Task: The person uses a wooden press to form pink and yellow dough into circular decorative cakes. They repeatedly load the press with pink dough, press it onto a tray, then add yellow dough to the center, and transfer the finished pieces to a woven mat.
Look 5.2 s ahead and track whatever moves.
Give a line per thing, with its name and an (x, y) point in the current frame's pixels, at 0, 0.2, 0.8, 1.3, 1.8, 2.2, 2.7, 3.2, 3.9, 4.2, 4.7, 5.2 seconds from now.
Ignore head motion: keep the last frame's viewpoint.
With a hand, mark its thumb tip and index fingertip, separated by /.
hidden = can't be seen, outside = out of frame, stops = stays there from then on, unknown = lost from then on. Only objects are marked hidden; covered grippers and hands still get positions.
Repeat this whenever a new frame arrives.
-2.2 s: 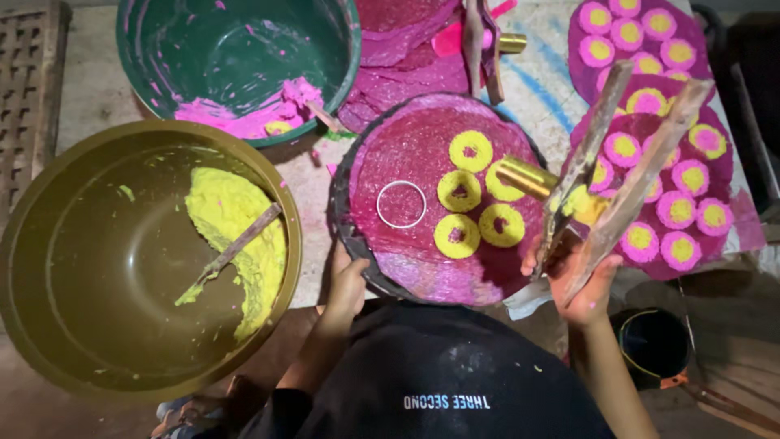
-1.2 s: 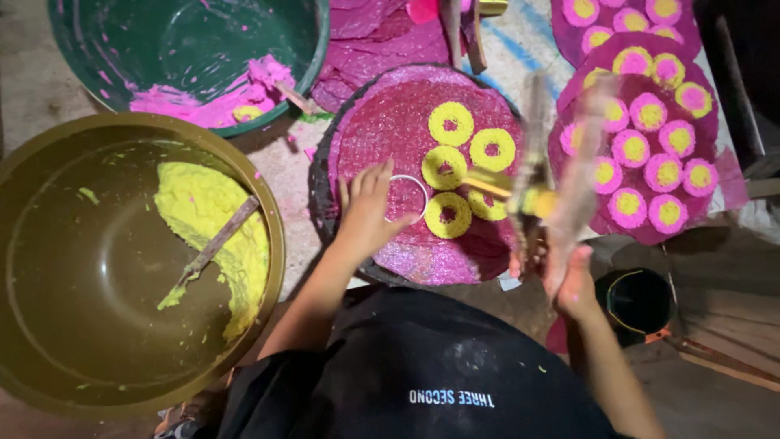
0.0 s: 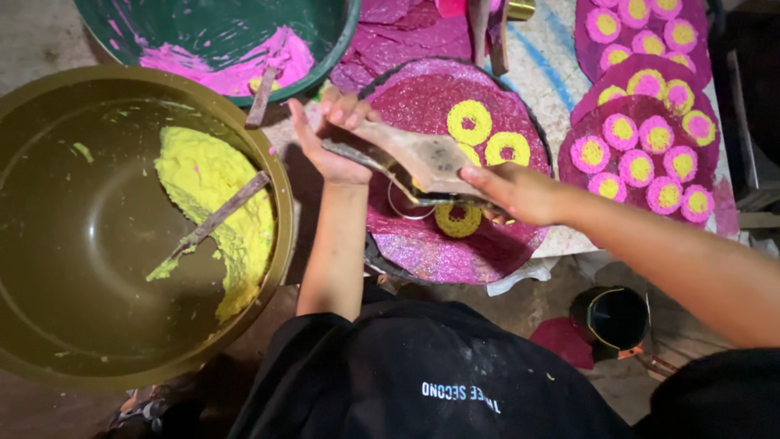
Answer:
wooden dough press with brass nozzle: (427, 171) (419, 177) (414, 163) (525, 154) (599, 177) (404, 314) outside outside outside outside outside (78, 262)
white ring mold: (411, 199) (411, 199) (411, 199) (416, 194) (399, 140) (391, 157) stops
wooden spatula with yellow dough: (217, 219) (217, 219) (217, 219) (217, 219) (217, 219) (217, 219) (217, 219) (228, 210) (245, 194) (285, 219) (231, 254) (206, 211)
left hand: (290, 106)/(326, 116) (294, 119)/(325, 128) (293, 94)/(321, 109) (423, 193)/(408, 131) (415, 176)/(387, 101) (408, 320)/(415, 286) outside/(260, 418) (13, 405)/(46, 362) (19, 321)/outside (13, 319)/outside outside (120, 286)/(94, 241)
right hand: (468, 170)/(482, 210) (460, 178)/(473, 213) (450, 169)/(467, 198) (583, 178)/(552, 209) (634, 233)/(566, 227) (473, 339)/(478, 275) outside/(355, 417) (101, 228)/(29, 227) (185, 236)/(179, 223) (234, 252)/(236, 245) (179, 294)/(164, 275) (101, 290)/(84, 285)

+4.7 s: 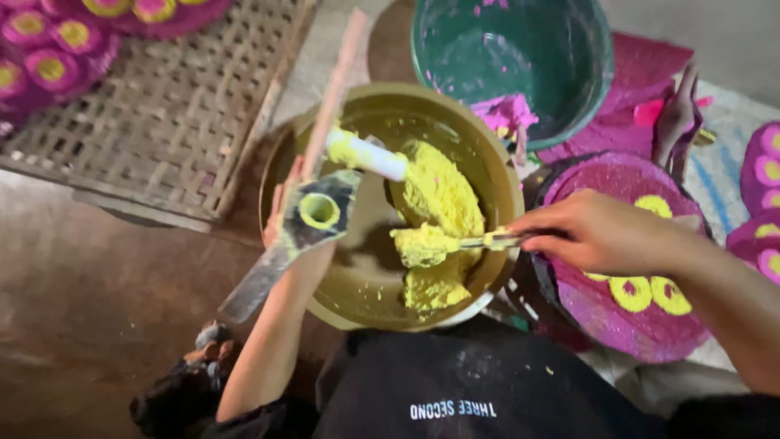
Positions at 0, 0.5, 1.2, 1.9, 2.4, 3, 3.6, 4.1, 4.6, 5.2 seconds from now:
wooden dough press with brass nozzle: (319, 189) (405, 203) (362, 175) (401, 161) (410, 201) (400, 207) (403, 211) (373, 149) (382, 137) (351, 154)
wooden spatula with yellow dough: (512, 239) (532, 199) (593, 212) (469, 215) (523, 199) (541, 196) (508, 209) (447, 223) (444, 230) (522, 212)
left hand: (350, 203)/(313, 163) (422, 232)/(422, 193) (396, 180)/(383, 150) (415, 175)/(383, 116) (423, 218)/(423, 165) (422, 227)/(417, 194) (417, 215)/(415, 175) (385, 165)/(352, 107) (386, 152)/(332, 89) (359, 169)/(328, 115)
right hand: (523, 251)/(497, 234) (489, 226)/(479, 218) (538, 220)/(531, 195) (467, 216)/(462, 193) (474, 221)/(472, 213) (495, 208)/(491, 193) (466, 232)/(462, 222) (452, 236)/(441, 200) (453, 238)/(448, 213) (518, 224)/(502, 227)

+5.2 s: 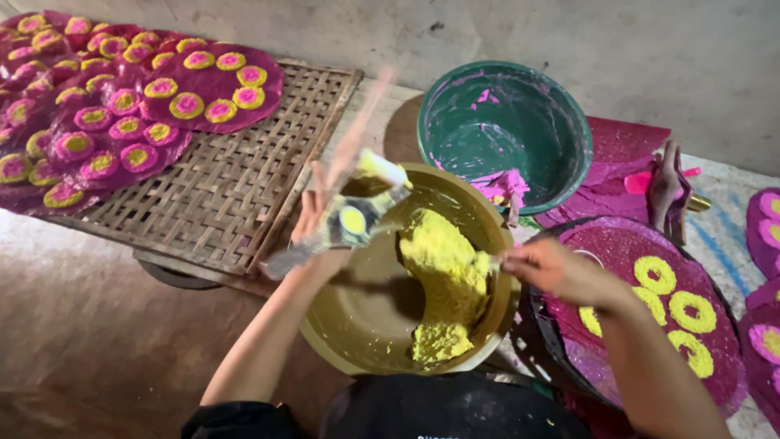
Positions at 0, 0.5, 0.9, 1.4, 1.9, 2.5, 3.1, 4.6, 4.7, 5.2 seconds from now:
wooden dough press with brass nozzle: (351, 205) (524, 297) (600, 390) (719, 361) outside outside (737, 355) (667, 321) (680, 333) outside
white ring mold: (586, 262) (586, 262) (586, 262) (586, 262) (586, 262) (628, 324) (639, 324) stops
wooden spatula with yellow dough: (512, 261) (483, 282) (463, 297) stops
round black tray with magenta sheet: (631, 317) (631, 317) (631, 317) (631, 317) (648, 320) (738, 292) stops
left hand: (358, 219)/(332, 173) (488, 342)/(508, 316) (570, 371)/(567, 345) (681, 366)/(689, 331) (540, 292)/(532, 267) (614, 360)/(618, 340) (660, 267)/(697, 250) (595, 232)/(615, 237) (613, 247)/(637, 249) (617, 356)/(635, 292)
right hand: (498, 268)/(486, 271) (620, 257)/(550, 203) outside/(708, 436) outside/(716, 387) outside outside/(740, 396) outside/(721, 405) (715, 350)/(693, 385) (743, 363)/(715, 395) outside

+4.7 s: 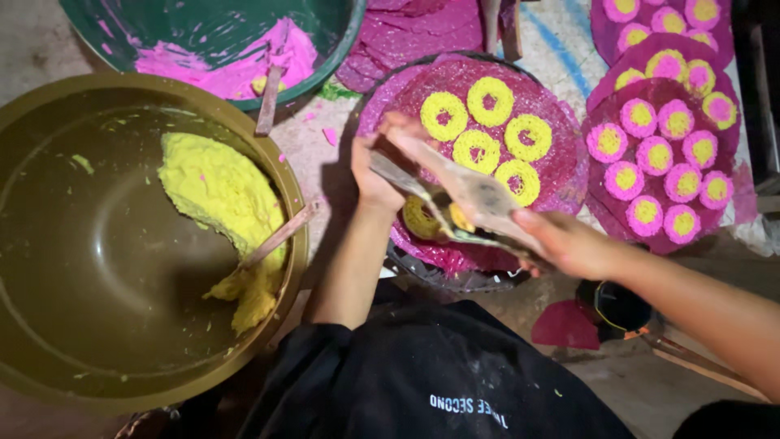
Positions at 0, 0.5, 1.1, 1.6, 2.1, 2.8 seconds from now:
wooden dough press with brass nozzle: (466, 207) (605, 201) (580, 193) (440, 134) (435, 128) (453, 125)
white ring mold: (423, 217) (428, 211) (411, 153) (412, 161) stops
left hand: (376, 135)/(403, 127) (428, 243)/(426, 170) (428, 168)/(401, 99) (309, 69)/(345, 74) (330, 77)/(348, 83) (352, 75)/(376, 74)
right hand: (524, 213)/(512, 247) (665, 254)/(575, 236) (634, 242)/(553, 238) (477, 135)/(481, 181) (470, 132)/(487, 162) (494, 123)/(510, 151)

